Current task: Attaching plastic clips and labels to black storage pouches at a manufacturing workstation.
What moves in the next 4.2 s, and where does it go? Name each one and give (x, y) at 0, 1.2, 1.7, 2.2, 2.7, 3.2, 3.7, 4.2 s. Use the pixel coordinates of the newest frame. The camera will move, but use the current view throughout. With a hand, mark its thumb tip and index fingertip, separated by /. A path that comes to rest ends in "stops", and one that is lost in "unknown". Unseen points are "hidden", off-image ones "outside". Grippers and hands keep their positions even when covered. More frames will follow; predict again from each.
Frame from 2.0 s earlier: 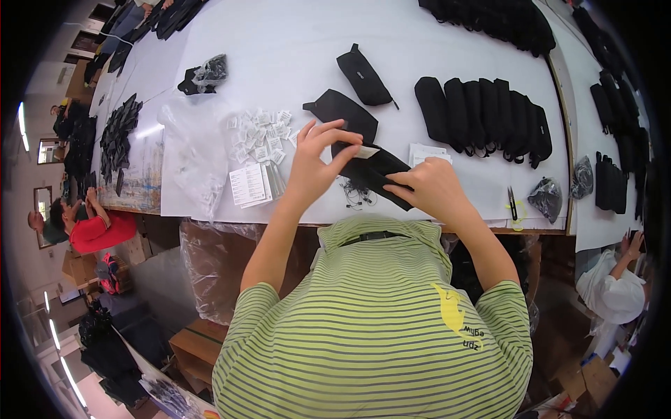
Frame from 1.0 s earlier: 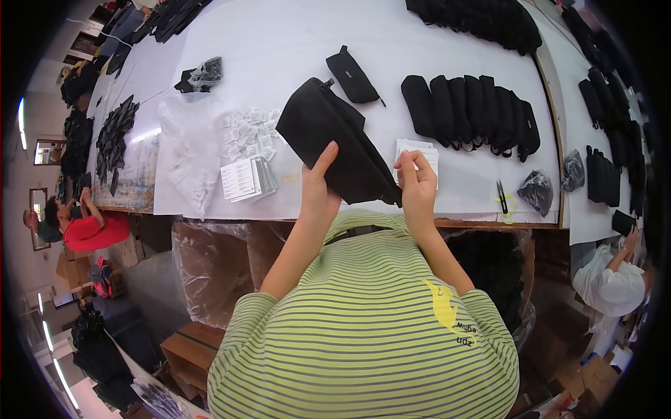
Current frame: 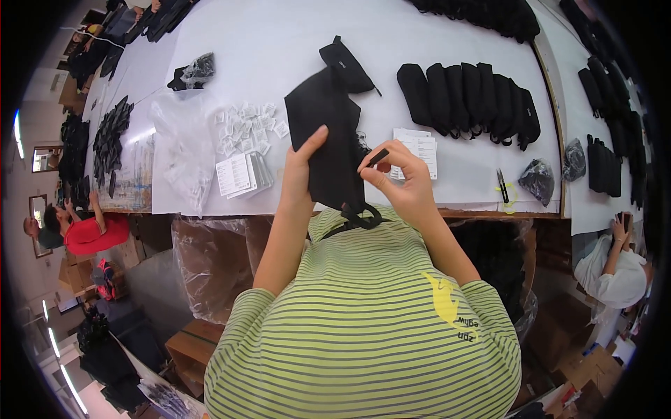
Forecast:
black zippered pouch: (327, 141) (404, 139) (529, 118) stops
printed hang tag: (233, 174) (233, 174) (233, 174) (233, 174) (233, 174) (233, 174) (233, 173) (308, 157)
black string with plastic clip: hidden hidden hidden (326, 176) (333, 161) (327, 150) (347, 118) (349, 160)
left hand: (325, 129)/(331, 125) (337, 147)/(336, 137) (321, 183)/(313, 169) (325, 178)/(320, 176) (331, 161)/(327, 159) (312, 154)/(308, 145) (233, 174)/(215, 175) (329, 164)/(316, 151)
right hand: (365, 172)/(368, 170) (432, 144)/(432, 135) (528, 132)/(525, 137) (489, 143)/(499, 136) (339, 165)/(336, 157) (337, 151)/(338, 150) (352, 119)/(350, 120) (353, 162)/(360, 163)

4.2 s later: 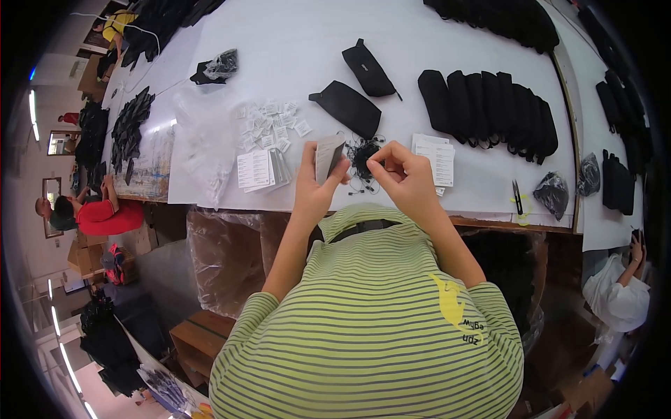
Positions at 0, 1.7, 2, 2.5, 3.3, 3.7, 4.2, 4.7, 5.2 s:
black zippered pouch: (349, 108) (349, 108) (344, 114) (363, 156) (362, 172) (365, 172) (370, 164) (367, 165) (364, 167)
printed hang tag: (329, 156) (380, 142) (392, 179) hidden hidden (383, 197) (388, 176) stops
black string with plastic clip: (369, 161) (378, 148) (373, 163) (364, 181) (365, 196) (370, 182) (383, 188) (386, 192) (382, 197)
left hand: (349, 164)/(337, 151) (345, 112)/(345, 105) (308, 107)/(308, 101) (358, 178)/(348, 170) (360, 198)/(360, 192) (339, 177)/(342, 178) (376, 193)/(375, 191) (376, 195)/(374, 194) (375, 199)/(373, 200)
right hand: (373, 164)/(379, 165) (381, 151)/(382, 156) (378, 165)/(381, 167) (368, 186)/(371, 188) (370, 202)/(373, 197) (388, 187)/(389, 184) (399, 180)/(400, 176) (393, 193)/(395, 183) (389, 200)/(390, 190)

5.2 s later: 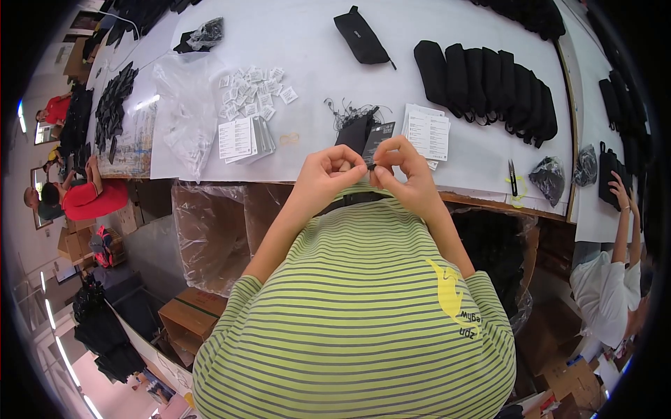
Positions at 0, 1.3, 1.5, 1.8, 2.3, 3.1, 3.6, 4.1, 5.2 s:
black zippered pouch: (352, 134) (369, 153) (376, 175) (378, 165) (370, 151) (373, 175) (341, 175) (325, 182) (368, 155)
printed hang tag: (377, 141) (434, 125) (431, 144) (439, 135) (444, 120) (449, 133) (410, 181) (455, 138) (367, 130)
black string with plastic clip: (371, 167) (434, 151) (441, 153) (456, 147) (470, 146) (478, 136) (391, 151) (412, 138) hidden
left hand: (363, 168)/(361, 170) (345, 160)/(346, 147) (356, 184)/(354, 174) (364, 172)/(360, 162) (355, 165)/(351, 150) (349, 185)/(347, 168) (312, 203)/(329, 178) (306, 187)/(311, 174) (364, 175)/(363, 157)
right hand: (379, 171)/(379, 159) (441, 154)/(446, 145) (449, 153)/(454, 147) (464, 147)/(469, 141) (479, 147)/(486, 142) (481, 152)/(484, 126) (411, 188)/(389, 160) (448, 148)/(451, 144) (383, 152)/(397, 148)

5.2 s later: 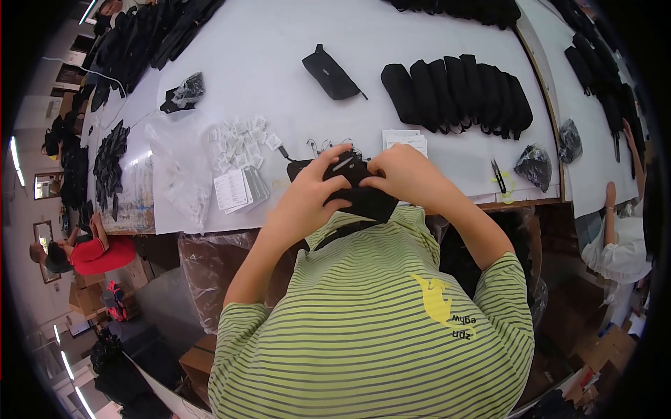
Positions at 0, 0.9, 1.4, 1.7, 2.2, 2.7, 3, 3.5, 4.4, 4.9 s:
black zippered pouch: (351, 189) (369, 177) (347, 159) (304, 146) (299, 139) (299, 144) (352, 170) (311, 140) (461, 88) (461, 88)
left hand: (350, 208)/(346, 192) (282, 138)/(281, 133) (317, 148)/(307, 132) (320, 160)/(321, 143) (308, 146)/(306, 132) (312, 154)/(310, 138) (356, 180)/(356, 160) (310, 134)/(327, 135) (322, 187)/(314, 179) (320, 189)/(313, 187)
right hand: (364, 183)/(377, 176) (393, 191)/(394, 182) (373, 176)/(372, 166) (354, 170)/(350, 158) (370, 165)/(370, 156) (376, 166)/(364, 148) (386, 110)/(384, 104) (354, 184)/(356, 179) (473, 97)/(487, 84) (407, 150)/(404, 141)

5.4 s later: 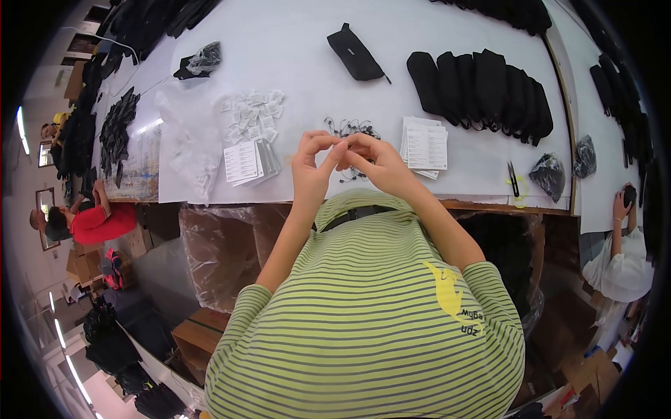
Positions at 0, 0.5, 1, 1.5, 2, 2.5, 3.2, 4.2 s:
printed hang tag: (241, 161) (243, 161) (258, 150) (286, 157) (321, 154) (346, 163) (349, 185) (398, 113)
black string with plastic clip: (345, 146) (401, 130) (387, 167) (386, 152) (369, 157) (366, 154) (365, 161) (403, 118)
left hand: (341, 148)/(339, 145) (244, 161)/(221, 158) (264, 137)/(264, 138) (286, 142)/(285, 137) (351, 166)/(327, 133) (355, 161)/(354, 146) (347, 164)/(356, 160) (344, 69)/(348, 61)
right hand: (347, 154)/(340, 147) (402, 134)/(392, 145) (388, 145)/(380, 160) (391, 152)/(383, 166) (377, 161)/(374, 165) (372, 161)/(376, 160) (370, 166)/(374, 159) (406, 118)/(404, 122)

